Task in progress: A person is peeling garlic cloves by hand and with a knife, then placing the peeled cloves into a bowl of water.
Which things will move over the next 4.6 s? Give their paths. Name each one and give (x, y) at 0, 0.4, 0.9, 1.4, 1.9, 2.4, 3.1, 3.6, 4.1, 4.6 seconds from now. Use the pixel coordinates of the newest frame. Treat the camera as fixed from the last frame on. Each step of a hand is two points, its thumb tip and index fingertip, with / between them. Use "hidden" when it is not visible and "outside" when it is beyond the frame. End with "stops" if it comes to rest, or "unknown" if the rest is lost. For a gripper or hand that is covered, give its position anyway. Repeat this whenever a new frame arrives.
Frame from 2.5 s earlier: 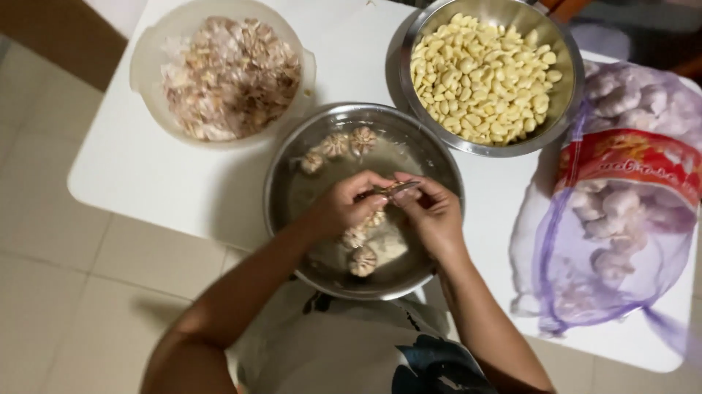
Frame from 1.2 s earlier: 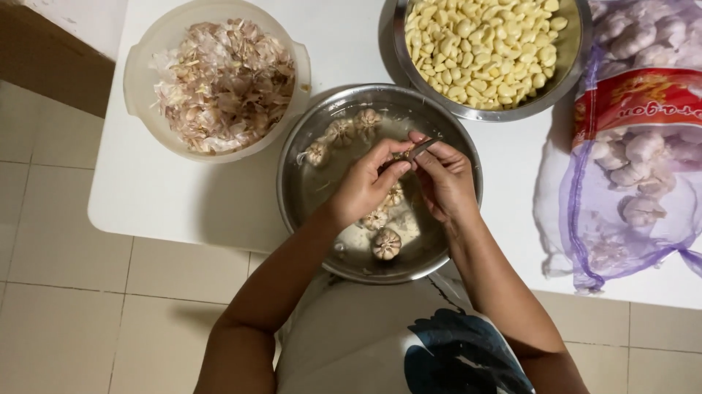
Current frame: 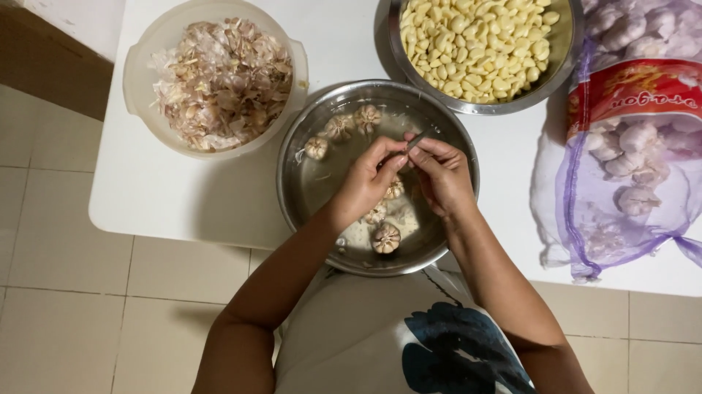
small knife with teal handle: (386, 162) (381, 177) (392, 162) (387, 175) (391, 163) (375, 180) (392, 163) (388, 176) (376, 173) (383, 175)
small garlic clove: (410, 152) (412, 146) (412, 146) (414, 146) (411, 151) (414, 148) (414, 146) (420, 142) (407, 136) (409, 141)
left hand: (404, 158)/(408, 142) (399, 157)/(403, 134) (407, 166)/(414, 143) (398, 158)/(407, 140) (408, 161)/(414, 141) (388, 148)/(397, 130) (408, 164)/(417, 140) (401, 161)/(410, 143) (385, 150)/(393, 125) (390, 155)/(399, 133)

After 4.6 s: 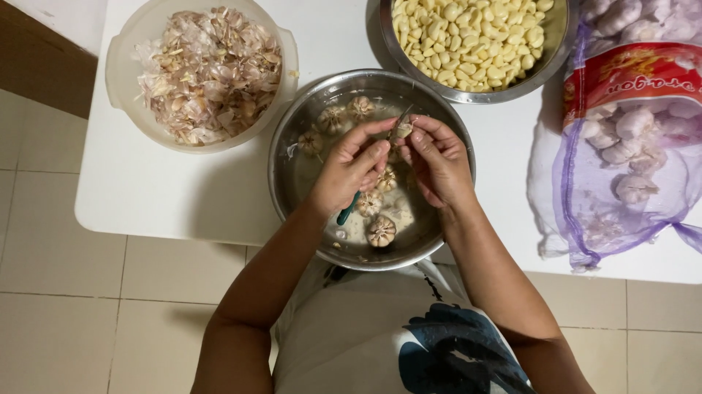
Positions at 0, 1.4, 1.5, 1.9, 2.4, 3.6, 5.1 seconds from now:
small garlic clove: (404, 129) (412, 128) (412, 128) (417, 133) (412, 131) (422, 127) (411, 130)
left hand: (384, 143)/(393, 120) (392, 148)/(401, 133) (394, 151)/(402, 134) (386, 144)/(395, 127) (393, 148)/(402, 124) (379, 140)/(388, 115) (389, 141)/(398, 121)
right hand: (415, 134)/(413, 120) (417, 131)/(416, 117) (415, 135)/(417, 118) (423, 138)/(420, 113) (414, 133)/(419, 123) (432, 126)/(422, 116) (418, 129)/(413, 125)

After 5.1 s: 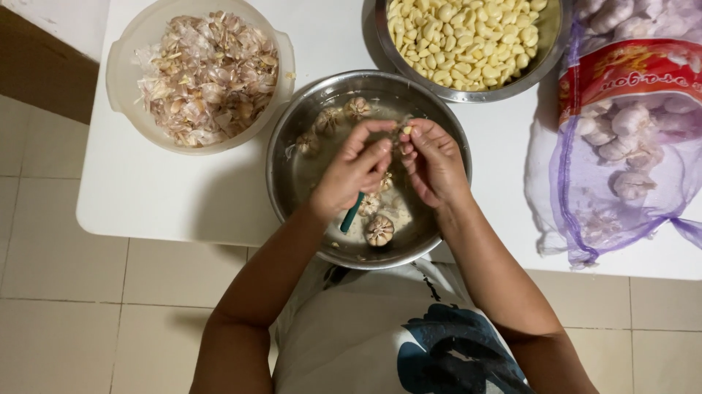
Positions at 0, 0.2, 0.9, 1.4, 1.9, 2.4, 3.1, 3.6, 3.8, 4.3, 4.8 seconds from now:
small knife with teal handle: (374, 169) (354, 152) (191, 82) (258, 84) (324, 85) (369, 108) (375, 116) (343, 100) (365, 94) (369, 92) (374, 89)
plump garlic clove: hidden hidden hidden hidden hidden hidden (395, 132) (379, 118) (381, 119) (380, 117) (387, 123)
garlic root stub: hidden hidden hidden hidden hidden hidden hidden (378, 112) (379, 114) (308, 96) (231, 76)
left hand: (385, 141)/(394, 121) (355, 126)/(362, 108) (192, 69)/(199, 53) (191, 73)/(176, 51) (328, 96)/(327, 80) (377, 114)/(377, 107) (400, 140)/(399, 121) (377, 108)/(371, 110) (373, 109)/(374, 110) (222, 50)/(221, 57) (377, 96)/(378, 73)
right hand: (414, 129)/(409, 126) (416, 132)/(411, 120) (416, 126)/(415, 125) (401, 133)/(398, 118) (418, 88)/(413, 84) (382, 143)/(376, 137) (402, 141)/(401, 116) (373, 116)/(375, 102) (380, 116)/(378, 103) (389, 117)/(380, 103) (389, 120)/(383, 119)

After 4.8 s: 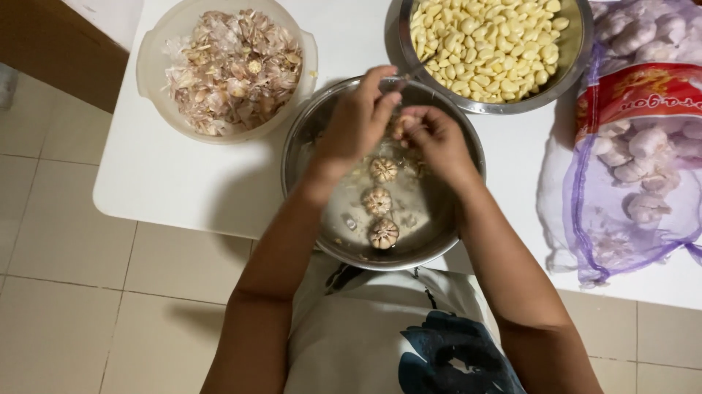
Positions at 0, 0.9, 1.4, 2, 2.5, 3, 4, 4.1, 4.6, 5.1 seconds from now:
small knife with teal handle: (393, 89) (415, 124) (414, 126) (416, 127) (415, 124) (420, 123) (398, 98) (369, 105) (421, 121) (416, 120)
plump garlic clove: (403, 124) (428, 113) (427, 118) (429, 116) (431, 111) (435, 112) (412, 119) (416, 121) (438, 103) (433, 103)
left hand: (395, 95)/(398, 73) (417, 128)/(431, 103) (419, 134)/(432, 109) (422, 135)/(432, 117) (422, 127)/(428, 110) (425, 133)/(434, 111) (396, 102)/(399, 93) (382, 89)/(385, 84) (424, 132)/(432, 97) (424, 124)/(437, 96)
right hand: (405, 121)/(399, 120) (430, 111)/(421, 96) (433, 110)/(422, 98) (432, 112)/(422, 99) (431, 108)/(424, 94) (436, 108)/(427, 95) (424, 117)/(414, 96) (425, 121)/(415, 96) (442, 110)/(442, 90) (437, 108)/(436, 94)

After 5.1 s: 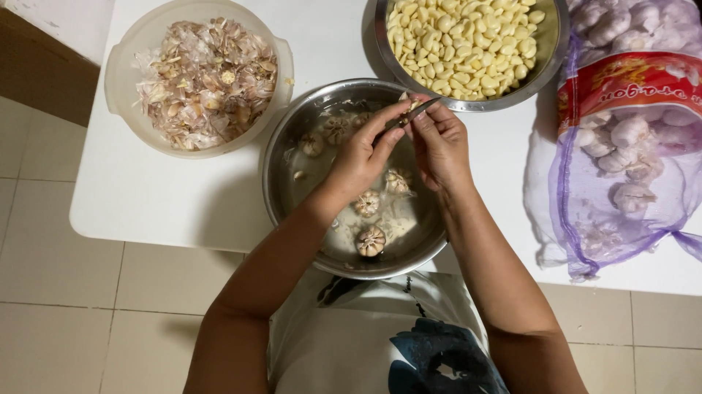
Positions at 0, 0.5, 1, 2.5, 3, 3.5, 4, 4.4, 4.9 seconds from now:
small knife with teal handle: (395, 126) (391, 124) (390, 122) (228, 55) (200, 55) (371, 116) (374, 111) (377, 118) (376, 118)
plump garlic clove: (412, 106) (412, 111) (409, 113) (398, 122) stops
left hand: (403, 130)/(414, 101) (399, 125)/(401, 106) (392, 118)/(397, 107) (234, 58)/(209, 15) (209, 39)/(158, 9) (395, 141)/(392, 120) (394, 128)/(393, 110) stops
right hand: (416, 112)/(415, 97) (405, 115)/(411, 98) (409, 113)/(406, 101) (393, 129)/(397, 111) (403, 144)/(406, 144) (397, 126)/(399, 107) (405, 116)/(402, 109) (404, 122)/(406, 113) (405, 124)/(407, 114)

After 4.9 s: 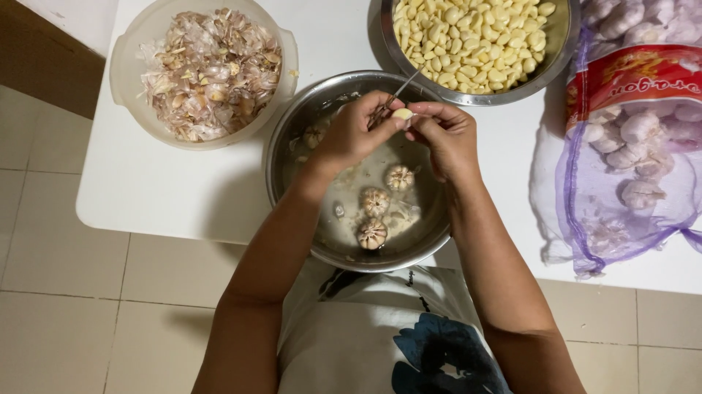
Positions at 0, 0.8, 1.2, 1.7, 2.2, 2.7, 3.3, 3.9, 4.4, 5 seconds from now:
small knife with teal handle: (381, 111) (424, 39) (389, 84) (371, 104) (374, 106) (373, 108) (375, 107) (182, 34) (295, 43) (315, 40)
pale garlic clove: hidden (396, 143) (400, 122) (399, 112) (403, 111) (405, 111) (428, 102) (411, 127) (397, 146) hidden
left hand: (403, 120)/(401, 102) (441, 39)/(443, 24) (407, 101)/(403, 91) (394, 103)/(396, 98) (402, 108)/(405, 105) (396, 106)/(400, 105) (393, 112)/(394, 110) (185, 40)/(187, 41) (302, 53)/(300, 42) (319, 51)/(333, 46)
right hand: (410, 118)/(412, 107) (400, 148)/(389, 139) (397, 133)/(399, 110) (403, 116)/(407, 103) (402, 115)/(406, 100) (411, 112)/(409, 97) (436, 105)/(429, 87) (393, 145)/(382, 143) (400, 155)/(388, 142) (317, 159)/(316, 165)

